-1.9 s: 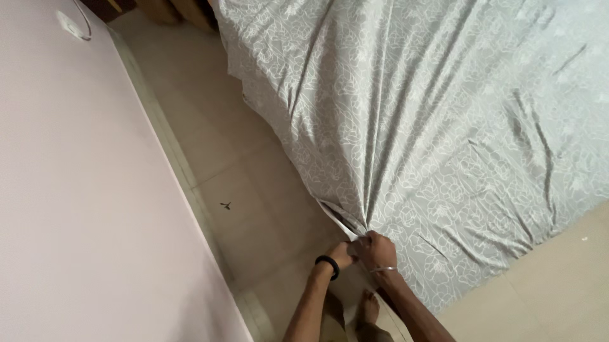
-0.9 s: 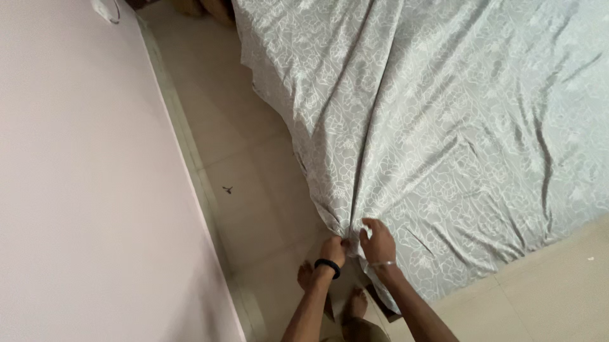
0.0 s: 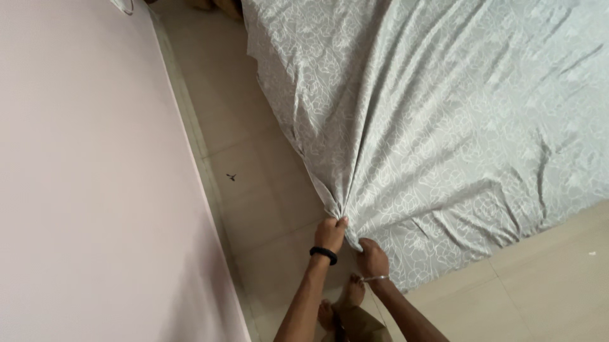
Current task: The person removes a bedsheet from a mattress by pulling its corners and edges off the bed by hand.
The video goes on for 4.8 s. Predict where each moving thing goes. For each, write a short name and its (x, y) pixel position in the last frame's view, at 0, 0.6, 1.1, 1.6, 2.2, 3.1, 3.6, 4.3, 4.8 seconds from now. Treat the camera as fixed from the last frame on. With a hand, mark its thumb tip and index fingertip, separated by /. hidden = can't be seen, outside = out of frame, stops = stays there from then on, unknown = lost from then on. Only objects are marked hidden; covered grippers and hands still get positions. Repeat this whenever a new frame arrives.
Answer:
grey floral bedsheet: (433, 100) (435, 102) (423, 95) (419, 96) (415, 91) (420, 88) (409, 86) stops
left hand: (347, 218)/(340, 228) (342, 241)/(343, 239) (357, 243)/(358, 226) (355, 240)/(353, 243) (357, 237)/(351, 246) (331, 228)/(333, 236) (358, 257)/(350, 243) (352, 262)/(347, 269) (357, 262)/(352, 269)
right hand: (360, 248)/(358, 237) (376, 240)/(377, 243) (370, 228)/(376, 232) (368, 218)/(377, 198) (363, 258)/(371, 237) (366, 251)/(374, 255) (363, 248)/(367, 250) (357, 243)/(363, 226) (362, 278)/(367, 259)

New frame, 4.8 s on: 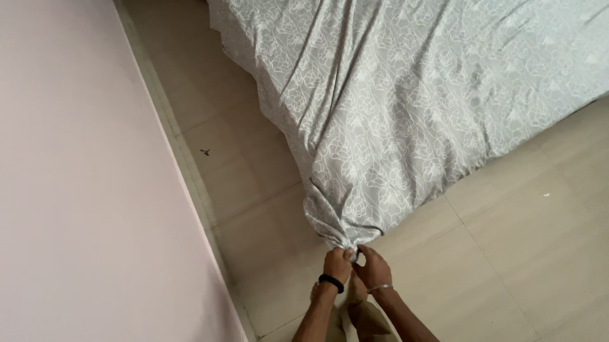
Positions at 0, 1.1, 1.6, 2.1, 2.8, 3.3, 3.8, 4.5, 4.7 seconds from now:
grey floral bedsheet: (400, 71) (398, 76) (404, 76) (404, 76) outside stops
left hand: (350, 248)/(345, 255) (343, 239)/(339, 226) (362, 261)/(357, 235) (362, 255)/(362, 249) (370, 258)/(366, 240) (396, 254)/(389, 233) (427, 254)/(420, 227) (473, 224)/(466, 190) (494, 208)/(491, 172)
right hand: (355, 264)/(359, 245) (375, 252)/(378, 236) (373, 258)/(373, 244) (376, 261)/(380, 245) (383, 257)/(387, 249) (403, 251)/(405, 241) (440, 250)/(442, 238) (495, 217)/(501, 201) (514, 198)/(519, 183)

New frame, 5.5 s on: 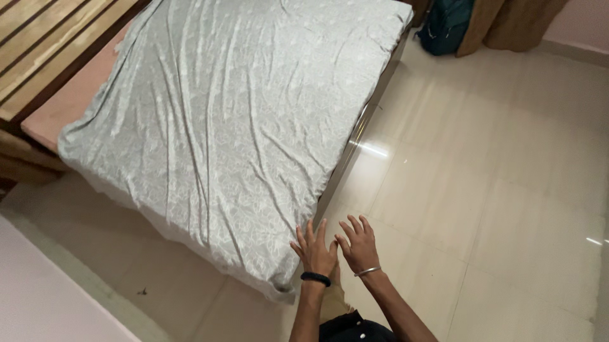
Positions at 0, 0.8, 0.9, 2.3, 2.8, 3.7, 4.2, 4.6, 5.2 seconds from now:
left hand: (335, 244)/(324, 220) (383, 178)/(371, 159) (389, 173)/(377, 154) (435, 83)/(425, 70) (440, 59)/(431, 46) (478, 20)/(467, 8) (486, 5)/outside outside outside
right hand: (338, 236)/(342, 222) (389, 175)/(392, 165) (396, 167)/(399, 157) (441, 78)/(444, 72) (446, 51)/(448, 46) (485, 12)/(485, 8) outside outside outside

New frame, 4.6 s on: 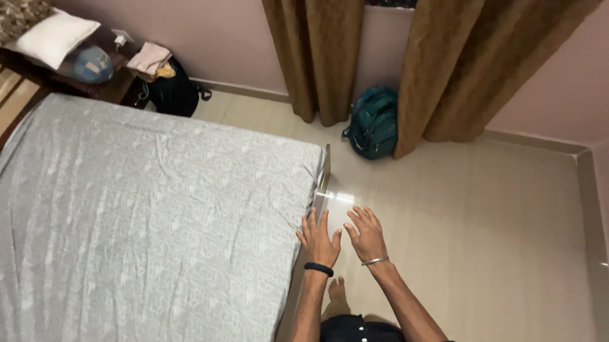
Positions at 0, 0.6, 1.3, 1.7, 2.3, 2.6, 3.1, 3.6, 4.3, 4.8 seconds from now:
left hand: (340, 231)/(326, 211) (358, 179)/(343, 163) (393, 122)/(375, 112) (371, 97)/(355, 90) (353, 63)/(336, 59) (350, 52)/(333, 49) (336, 41)/(320, 39) (307, 44)/(291, 43) (270, 28)/(256, 28) (256, 19)/(242, 21)
right hand: (346, 225)/(349, 212) (363, 171)/(364, 161) (395, 115)/(391, 107) (374, 93)/(371, 87) (354, 58)/(350, 54) (350, 46)/(346, 41) (337, 39)/(331, 35) (308, 35)/(303, 35) (271, 22)/(266, 22) (255, 13)/(250, 12)

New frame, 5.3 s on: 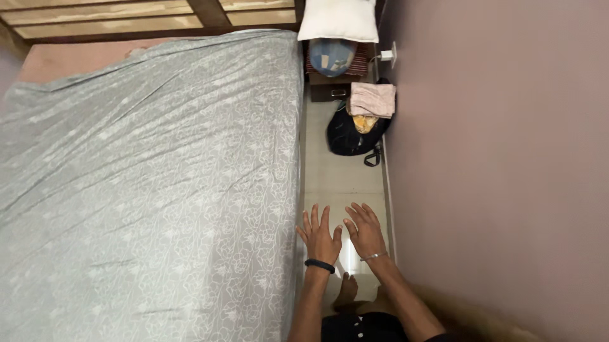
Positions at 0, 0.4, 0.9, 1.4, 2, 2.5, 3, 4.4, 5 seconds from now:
left hand: (339, 227)/(327, 207) (332, 204)/(319, 185) (320, 162)/(307, 146) (313, 138)/(301, 123) (319, 113)/(307, 101) (324, 93)/(310, 81) (315, 80)/(300, 69) (307, 86)/(302, 75) (309, 88)/(305, 78)
right hand: (346, 221)/(348, 209) (338, 196)/(341, 185) (326, 157)/(329, 147) (321, 131)/(323, 122) (327, 103)/(327, 94) (330, 82)/(329, 75) (321, 70)/(321, 62) (317, 79)/(319, 72) (319, 81)/(321, 77)

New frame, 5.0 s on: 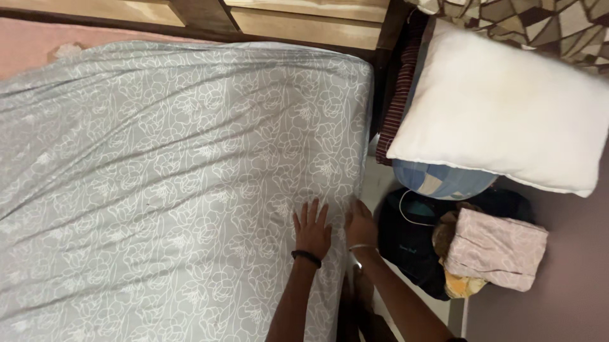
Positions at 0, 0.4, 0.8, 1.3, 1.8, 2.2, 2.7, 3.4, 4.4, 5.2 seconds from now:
grey floral bedsheet: (171, 204) (177, 196) (177, 197) (173, 198) (174, 197) (170, 198) (164, 206) (162, 212) (155, 220) (152, 241)
left hand: (328, 226)/(324, 204) (333, 223)/(328, 202) (332, 221)/(327, 200) (347, 206)/(336, 203) (337, 200)/(332, 200) (331, 208)/(325, 210) (330, 219)/(318, 222) (317, 208)/(300, 191) (334, 249)/(321, 243) (318, 241)/(302, 249)
right hand: (348, 211)/(354, 198) (350, 201)/(356, 205) (352, 203)/(355, 207) (348, 216)/(344, 216) (338, 221)/(333, 214) (341, 222)/(337, 219) (343, 233)/(344, 227) (345, 253)/(341, 259) (338, 249)/(330, 248) (342, 313)/(342, 316)

